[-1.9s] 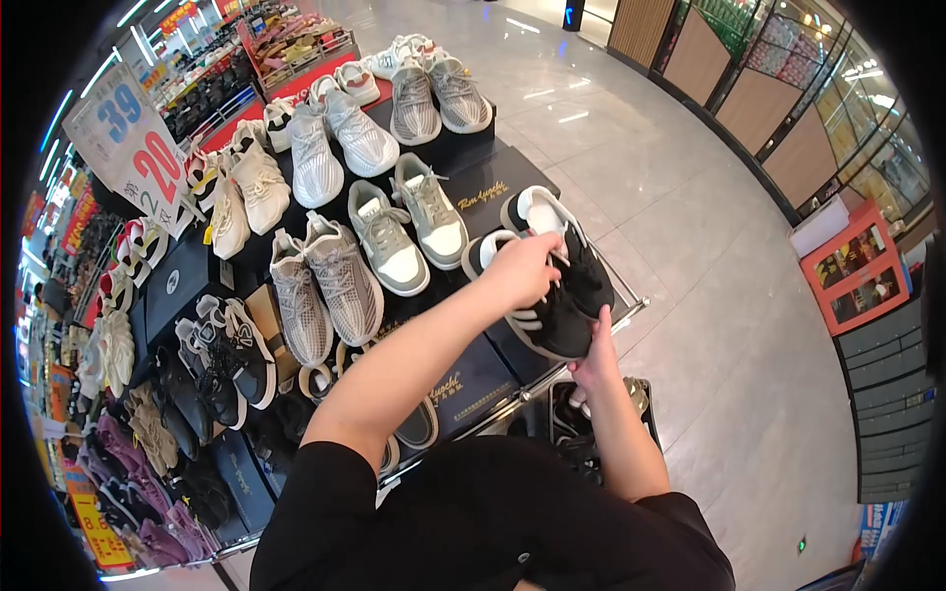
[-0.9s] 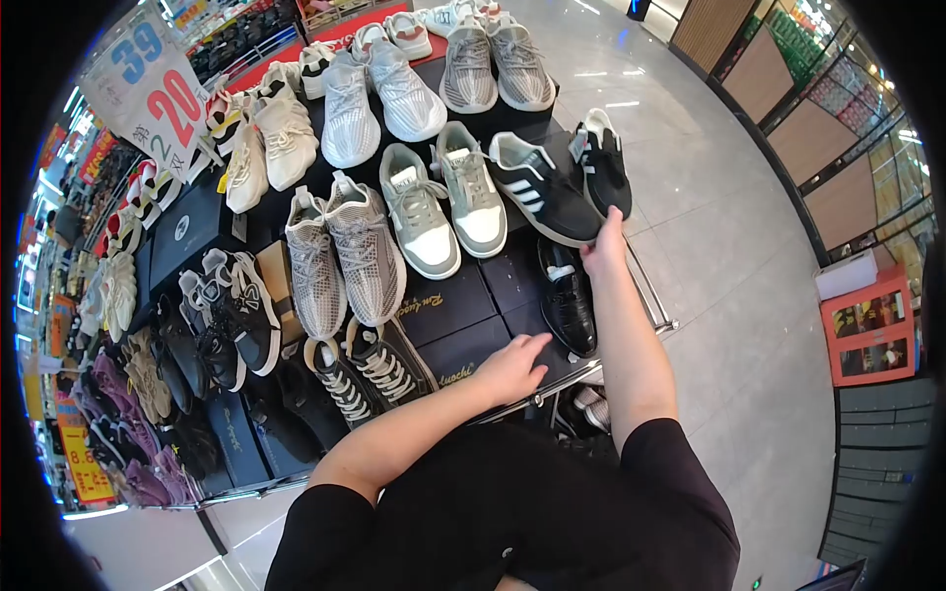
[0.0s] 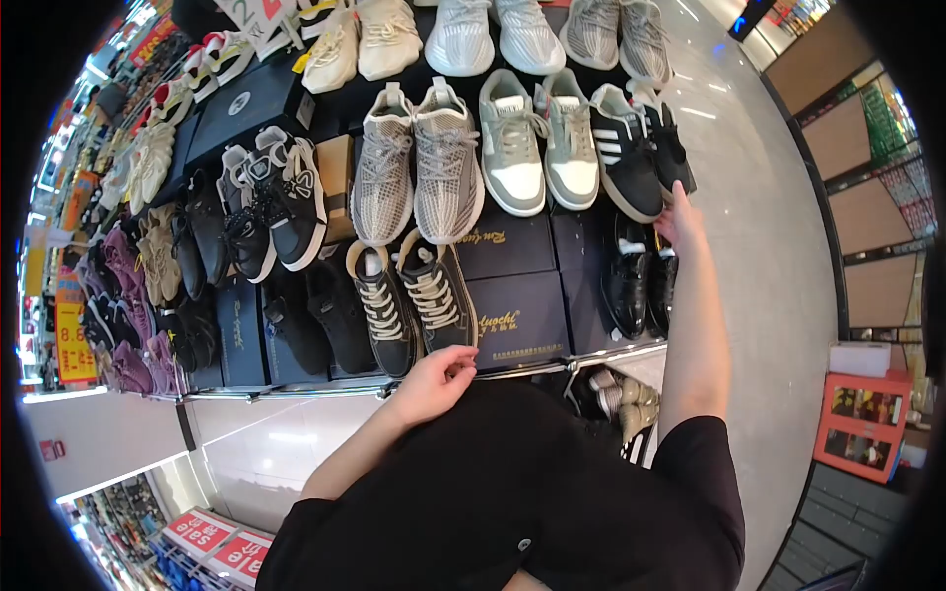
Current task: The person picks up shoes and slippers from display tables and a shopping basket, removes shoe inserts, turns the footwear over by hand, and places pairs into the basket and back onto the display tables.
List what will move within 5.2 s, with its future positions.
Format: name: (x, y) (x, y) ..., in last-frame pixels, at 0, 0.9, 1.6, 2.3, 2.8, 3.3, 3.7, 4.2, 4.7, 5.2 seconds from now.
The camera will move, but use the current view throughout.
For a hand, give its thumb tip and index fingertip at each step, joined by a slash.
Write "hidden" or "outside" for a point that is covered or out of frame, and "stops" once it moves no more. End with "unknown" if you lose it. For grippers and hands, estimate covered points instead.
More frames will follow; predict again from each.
pair of tan knit sneakers: (637, 403) (637, 403) (625, 404) (601, 432) (547, 383) (546, 320) (541, 280) (548, 284) (546, 286) (537, 290)
black shopping basket with red handle: (613, 406) (613, 406) (613, 406) (613, 406) (613, 406) (613, 406) (613, 406) (593, 447) (592, 449) (587, 425)
left hand: (472, 373)/(475, 353) (506, 396)/(516, 386) (520, 405)/(526, 394) (532, 468)/(598, 409) (472, 332)/(541, 333) (504, 297)/(520, 300) (501, 327)/(484, 289) (515, 358)/(502, 297) (506, 352)/(532, 310) (421, 460)/(427, 425)
right hand: (675, 184)/(660, 197) (602, 470)/(605, 467) (632, 404)/(638, 403) (632, 460)/(619, 445) (675, 431)/(707, 401) (591, 348)/(603, 322) (592, 326)/(604, 306) (562, 496)/(571, 494) (536, 518)/(549, 516) (556, 452)/(578, 442)

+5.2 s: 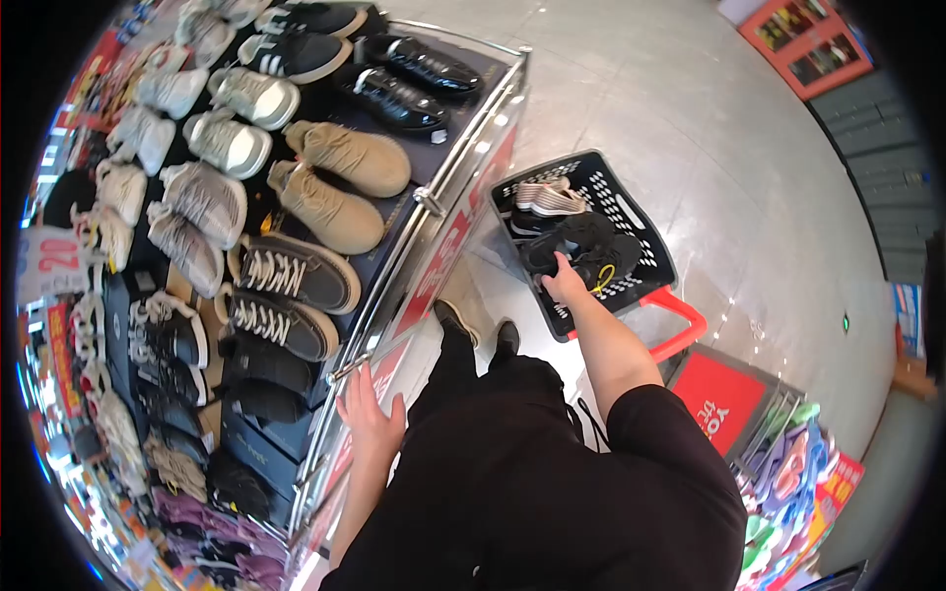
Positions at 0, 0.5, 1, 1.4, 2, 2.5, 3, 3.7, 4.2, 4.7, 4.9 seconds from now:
pair of black sneakers with yellow tie: (582, 251) (553, 261) (286, 448) (231, 491) (233, 443) (207, 440) (119, 376) (110, 356) stops
left hand: (397, 398)/(361, 364) (405, 445)/(381, 422) (351, 478)/(312, 448) (234, 532)/(224, 501) (237, 496)/(241, 469) (238, 505)/(229, 478) (125, 423)/(126, 413) (127, 414)/(125, 417) (286, 466)/(289, 462) (357, 469)/(361, 462) (387, 480)/(390, 471)
right hand: (546, 279)/(558, 252) (569, 247)/(570, 254) (273, 482)/(264, 476) (160, 476)/(141, 451) (227, 454)/(218, 418) (208, 436)/(197, 400) (125, 406)/(126, 366) (260, 461)/(252, 449) (523, 400)/(541, 376) (648, 363)/(645, 341) (636, 364)/(633, 360)

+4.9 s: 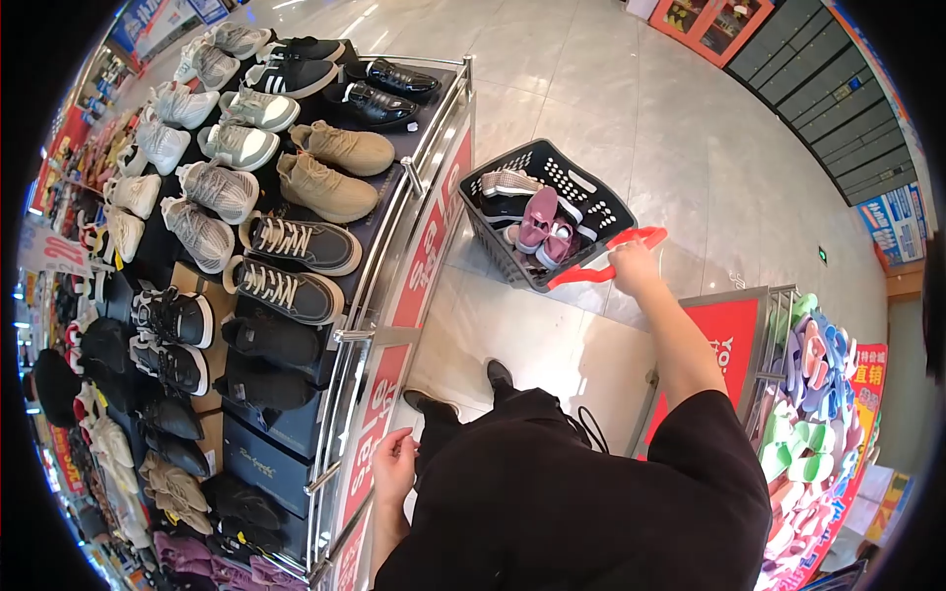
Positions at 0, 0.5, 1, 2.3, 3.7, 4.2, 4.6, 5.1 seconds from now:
black shopping basket with red handle: (544, 214) (525, 255) (500, 335) (453, 545) outside outside outside outside
pair of beige checked flats with bows: (508, 183) (508, 183) (508, 183) (508, 183) (508, 183) outside (400, 575) outside
left hand: (408, 438)/(409, 430) (503, 348)/(499, 319) (496, 382)/(499, 358) (435, 571)/(432, 557) outside outside (410, 586)/(407, 577) outside
right hand: (622, 271)/(618, 269) (532, 315)/(540, 312) (498, 381)/(506, 372) (444, 573)/(443, 562) outside outside outside outside

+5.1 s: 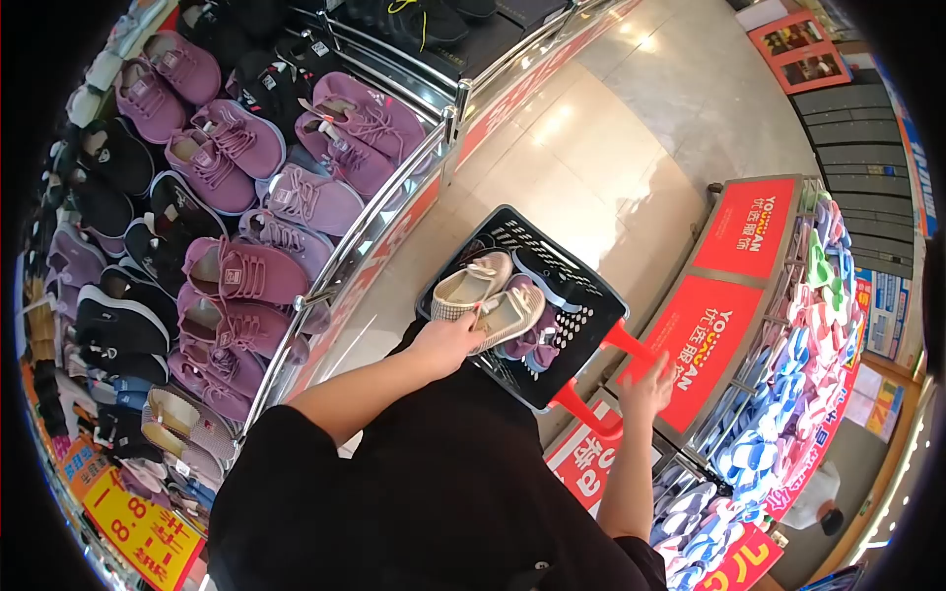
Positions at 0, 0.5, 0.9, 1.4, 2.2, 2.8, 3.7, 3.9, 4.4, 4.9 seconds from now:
pair of beige checked flats with bows: (489, 300) (464, 368) (437, 333) (364, 296) (335, 137) (356, 123) stops
pair of purple slip-on shoes: (532, 332) (532, 332) (532, 332) (532, 332) (532, 332) (532, 332) (534, 321) (537, 325) (420, 432) (234, 548)
left hand: (462, 352)/(471, 343) (429, 399)/(429, 399) (410, 410)/(426, 347) (286, 376)/(340, 338) (305, 187)/(319, 178) (360, 171)/(339, 171) (391, 393)/(382, 365) (411, 411)/(401, 381) (419, 427)/(373, 390) (280, 549)/(258, 463)
right hand: (636, 375)/(668, 352) (480, 387)/(487, 367) (459, 381)/(460, 371) (425, 335)/(411, 292) (382, 121)/(421, 100) (502, 380)/(502, 372) (531, 365)/(526, 346) (538, 352)/(538, 340) (455, 440)/(450, 441) (258, 572)/(218, 521)

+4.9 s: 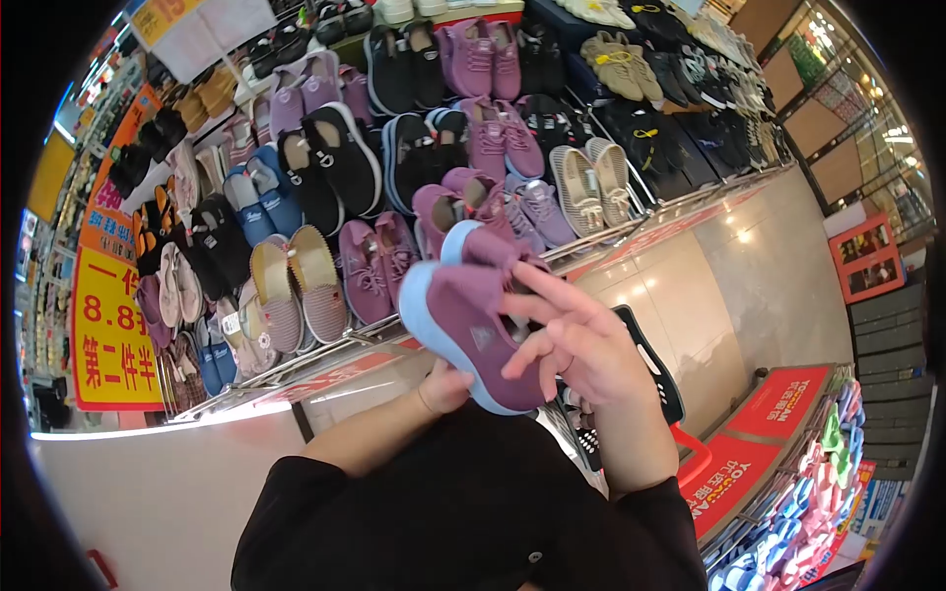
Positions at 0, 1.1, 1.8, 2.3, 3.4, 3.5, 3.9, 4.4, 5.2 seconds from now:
pair of purple slip-on shoes: (480, 318) (336, 313) (230, 323) stops
pair of black slip-ons with light blue soles: (624, 382) (624, 382) (624, 382) (624, 382) (624, 382) (621, 377) (615, 383) (612, 385) (506, 319)
left hand: (470, 378)/(496, 304) (292, 340)/(299, 321) (206, 337)/(211, 330) (247, 341)/(203, 338) (485, 380)/(489, 366) (492, 390)/(494, 374) (488, 401)/(482, 388) (487, 410)/(480, 399) (508, 307)/(533, 310)
right hand: (555, 319)/(518, 276) (359, 320)/(357, 300) (270, 379)/(274, 356) (392, 371)/(388, 364) (622, 407)/(632, 405) (634, 398)/(647, 387) (633, 406)/(638, 391) (625, 408)/(630, 400) (571, 318)/(561, 328)

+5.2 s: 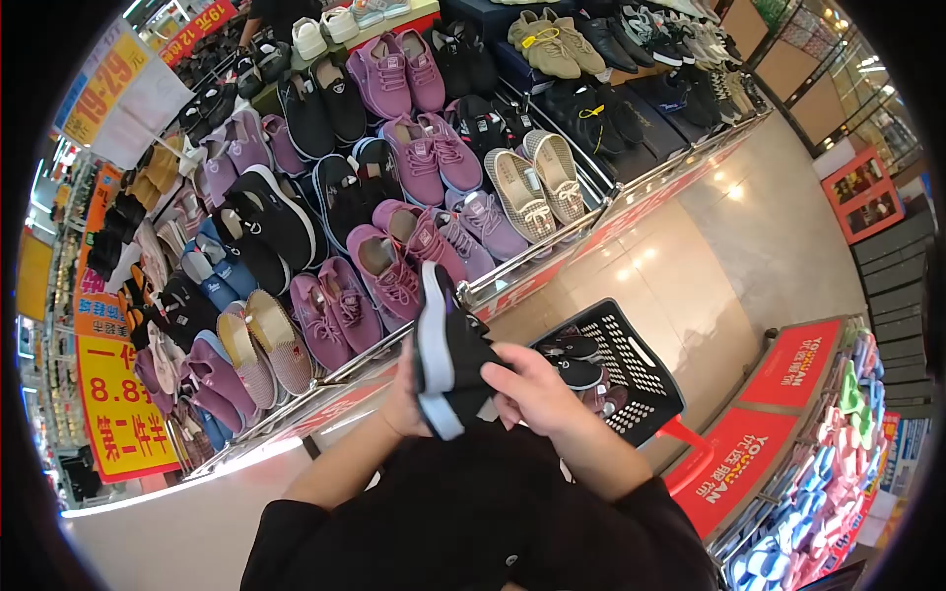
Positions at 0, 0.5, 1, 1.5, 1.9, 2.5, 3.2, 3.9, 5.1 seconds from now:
pair of black slip-ons with light blue soles: (454, 352) (343, 329) (370, 311) (351, 213) (345, 169) (344, 172) (374, 143) (461, 84) (512, 115)
left hand: (430, 356)/(471, 345) (275, 323)/(327, 284) (313, 321)/(333, 299) (308, 249)/(302, 222) (343, 213)/(301, 195) (346, 217)/(307, 202) (362, 189)/(329, 176) (453, 124)/(435, 114) (500, 357)/(509, 345)
right hand: (484, 367)/(480, 375) (405, 251)/(403, 225) (404, 318)/(404, 301) (384, 205)/(386, 188) (385, 188)/(396, 158) (386, 190)/(396, 159) (424, 167)/(437, 153) (502, 113)/(519, 104) (586, 372)/(600, 360)

